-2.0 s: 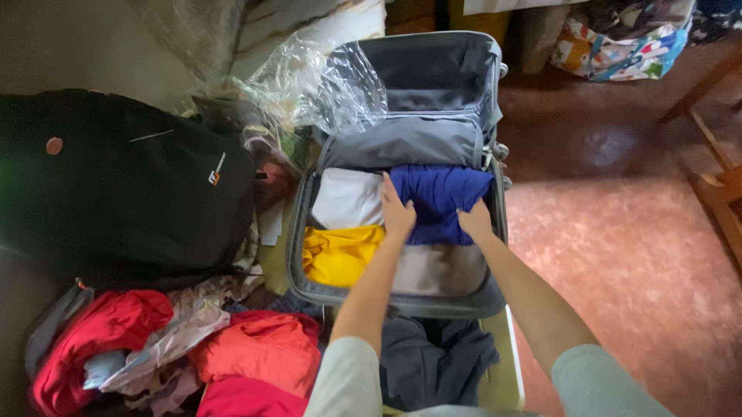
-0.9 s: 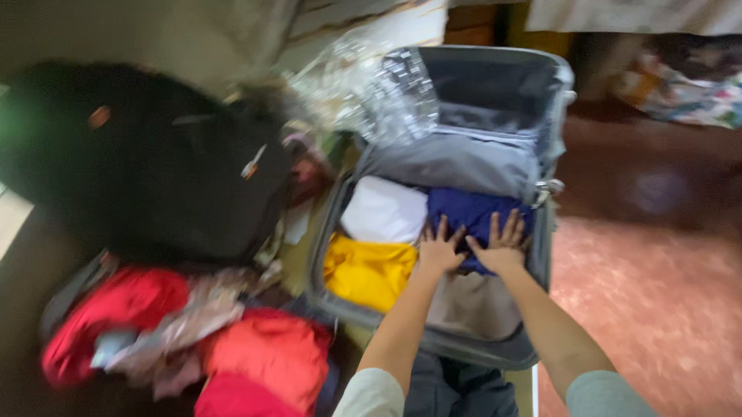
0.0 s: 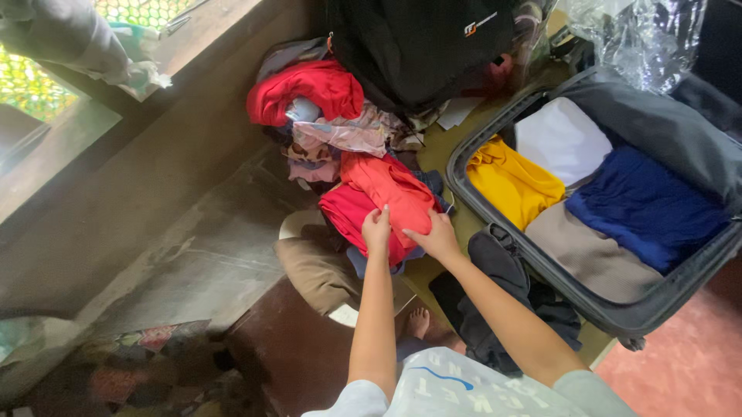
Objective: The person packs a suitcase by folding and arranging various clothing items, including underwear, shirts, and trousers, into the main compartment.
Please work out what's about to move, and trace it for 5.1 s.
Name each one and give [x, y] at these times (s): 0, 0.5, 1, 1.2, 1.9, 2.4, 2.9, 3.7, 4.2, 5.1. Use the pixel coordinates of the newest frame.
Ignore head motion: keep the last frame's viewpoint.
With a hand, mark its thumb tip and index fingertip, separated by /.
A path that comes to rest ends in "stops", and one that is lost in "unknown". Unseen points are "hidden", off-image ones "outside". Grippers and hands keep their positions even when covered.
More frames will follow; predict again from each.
orange folded garment: [391, 193] [418, 189] [518, 192] [582, 191] [562, 180] [533, 167] [526, 171] [524, 170] [521, 173] [541, 159]
red folded garment: [351, 218] [351, 218] [351, 218] [351, 218] [351, 218] [351, 218] [351, 218] [351, 218] [351, 218] [395, 200]
left hand: [384, 206]/[379, 208] [425, 196]/[425, 198] [483, 159]/[484, 171] [467, 155]/[469, 159] [531, 135]/[541, 138] [541, 164]/[543, 145] [525, 180]/[529, 147] [533, 160]/[520, 131] [521, 172]/[503, 156] [367, 186]/[365, 178]
right hand: [410, 232]/[428, 212] [462, 196]/[465, 194] [564, 171]/[551, 162] [643, 154]/[617, 150] [651, 184]/[630, 175] [524, 195]/[551, 178] [496, 204]/[528, 174] [495, 200]/[523, 170] [508, 200]/[525, 173] [420, 231]/[420, 241]

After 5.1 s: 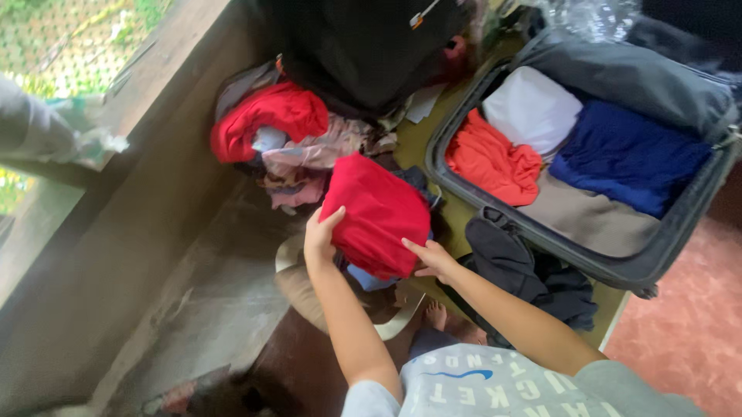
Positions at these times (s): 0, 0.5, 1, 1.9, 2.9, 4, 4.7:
red folded garment: [374, 215] [591, 110] [608, 142] [622, 162] [640, 143] stops
black folded garment: hidden [355, 225] [355, 225] [355, 225] [355, 225] [358, 226] [602, 75]
left hand: [344, 208]/[341, 199] [527, 109]/[545, 96] [559, 147]/[543, 126] [622, 160]/[630, 131] [506, 177]/[499, 173] [328, 211]/[326, 207] [532, 70]/[547, 44]
right hand: [407, 238]/[410, 248] [657, 164]/[616, 142] [637, 164]/[684, 147] [620, 167]/[661, 143] [540, 177]/[566, 158] [422, 229]/[420, 230] [636, 129]/[620, 111]

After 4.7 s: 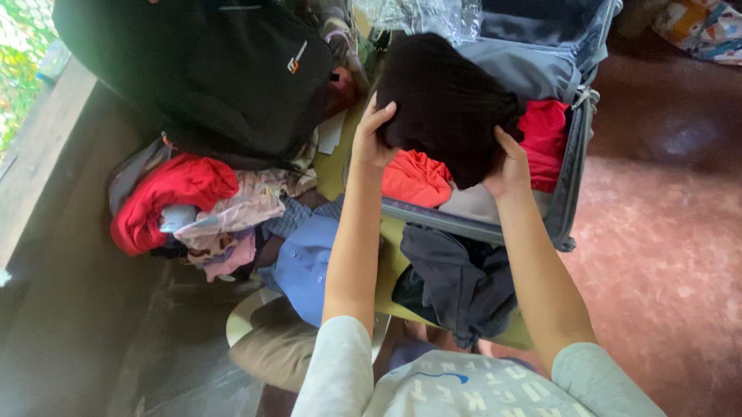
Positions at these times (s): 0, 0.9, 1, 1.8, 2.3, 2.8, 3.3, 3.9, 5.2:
black folded garment: [446, 104] [412, 156] [408, 162] [399, 161] [392, 157] stops
light blue buttoned shirt: [307, 266] [307, 266] [307, 266] [307, 266] [316, 269] [323, 230] [479, 122] [479, 187] [487, 173]
left hand: [390, 113]/[395, 86] [413, 157]/[395, 132] [417, 161]/[393, 135] [345, 213]/[331, 200] [304, 286]/[295, 295] [272, 241]/[276, 230] [428, 88]/[436, 73] [427, 173]/[433, 162] [460, 217]/[477, 165]
right hand: [496, 136]/[480, 122] [404, 195]/[412, 149] [406, 195]/[411, 149] [403, 200]/[411, 162] [330, 273]/[348, 259] [379, 229]/[346, 212] [558, 98]/[535, 78] [524, 174]/[528, 158] [483, 228]/[477, 170]

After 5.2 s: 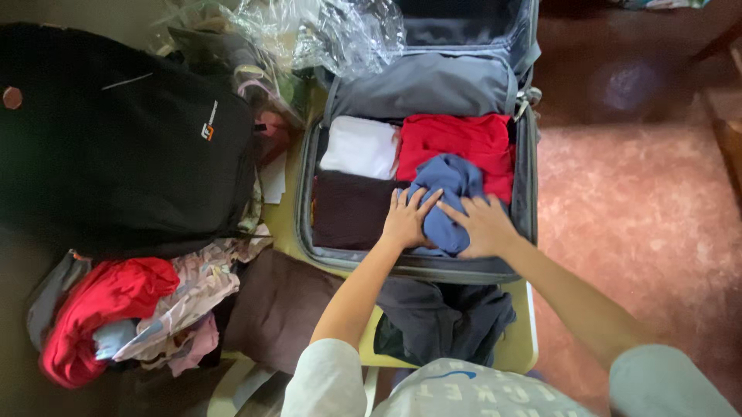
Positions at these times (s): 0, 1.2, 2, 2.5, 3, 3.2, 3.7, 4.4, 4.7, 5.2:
brown folded garment: [282, 309] [282, 309] [302, 294] [327, 304] [229, 329] [74, 356] [130, 323] [76, 321] [62, 315] [62, 315]
left hand: [434, 249]/[438, 193] [439, 212]/[435, 183] [288, 329]/[281, 343] [290, 361]/[305, 336] outside outside [18, 384]/outside [75, 309]/[31, 321] [353, 247]/[324, 227] [463, 223]/[447, 200]
right hand: [460, 260]/[439, 202] [447, 205]/[462, 172] [340, 305]/[361, 298] [347, 321]/[339, 314] [252, 298]/[242, 292] [49, 306]/[37, 277] [56, 356]/[25, 321] [298, 300]/[289, 291] [465, 263]/[453, 254] [572, 272]/[558, 268]

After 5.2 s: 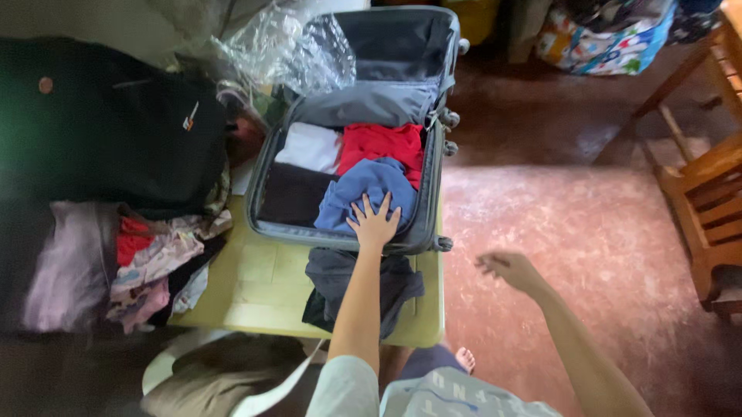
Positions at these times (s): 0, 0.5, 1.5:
gray suitcase divider flap: [365, 104] [380, 92] [363, 151]
left hand: [400, 212]/[388, 194] [406, 206]/[395, 186] [325, 202]/[327, 203]
right hand: [486, 258]/[478, 256] [425, 112]/[427, 112] [430, 170]/[407, 181]

